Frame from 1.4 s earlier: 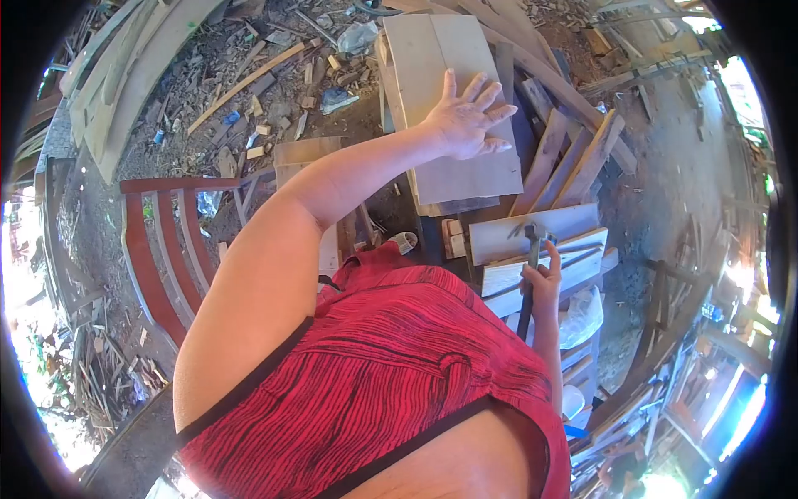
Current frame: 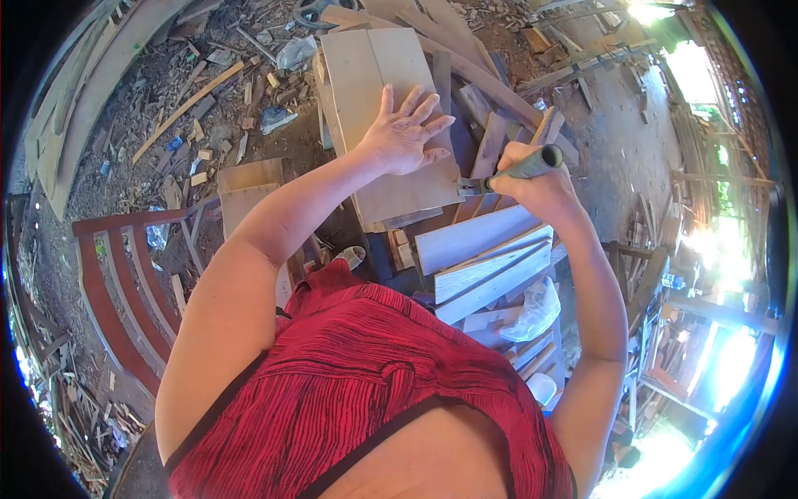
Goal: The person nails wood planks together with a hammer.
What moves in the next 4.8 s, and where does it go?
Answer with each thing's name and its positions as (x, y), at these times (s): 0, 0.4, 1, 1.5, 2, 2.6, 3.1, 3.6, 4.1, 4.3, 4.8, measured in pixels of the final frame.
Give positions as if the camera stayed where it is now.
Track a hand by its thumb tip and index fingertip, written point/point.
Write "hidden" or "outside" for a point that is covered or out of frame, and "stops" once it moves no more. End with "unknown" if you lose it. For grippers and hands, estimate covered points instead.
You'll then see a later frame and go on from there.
claw hammer with blue metal handle: (509, 173) (483, 161) (448, 162) (519, 165) (520, 161) (457, 155) (451, 145) (510, 159) (454, 144) (532, 166) (448, 160)
right hand: (498, 183)/(504, 174) (478, 170)/(484, 159) (433, 166)/(455, 158) (497, 157)/(510, 167) (499, 142)/(506, 159) (442, 151)/(460, 157) (427, 146)/(451, 150) (483, 145)/(492, 159) (430, 145)/(455, 151) (515, 148)/(521, 167) (417, 158)/(439, 141)

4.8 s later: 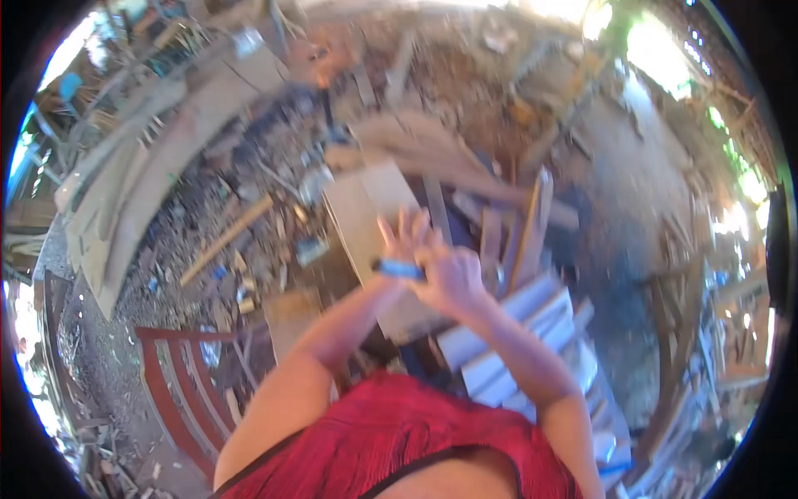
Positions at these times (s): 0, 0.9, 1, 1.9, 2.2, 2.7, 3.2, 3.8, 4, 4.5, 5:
claw hammer with blue metal handle: (430, 273) (420, 284) (416, 287) (477, 268) (473, 256) (477, 278) (477, 296) (480, 250) (469, 297) (494, 264) (460, 293)
pale wooden panel of two joined planks: (384, 247) (381, 246) (380, 248) (392, 250) (391, 250) (397, 244) (399, 246) stops
left hand: (434, 256)/(434, 230) (448, 268)/(432, 235) (446, 270)/(431, 236) (446, 257)/(436, 233) (448, 253)/(436, 235) (451, 244)/(443, 231) (452, 248)/(445, 236) stops
right hand: (406, 277)/(420, 260) (366, 291)/(382, 285) (363, 293)/(379, 288) (460, 222)/(467, 243) (458, 204)/(466, 230) (468, 234)/(475, 259) (463, 272)/(470, 292) (477, 190)/(484, 216) (456, 258)/(462, 276) (503, 209)/(503, 238) (460, 246)/(465, 269)

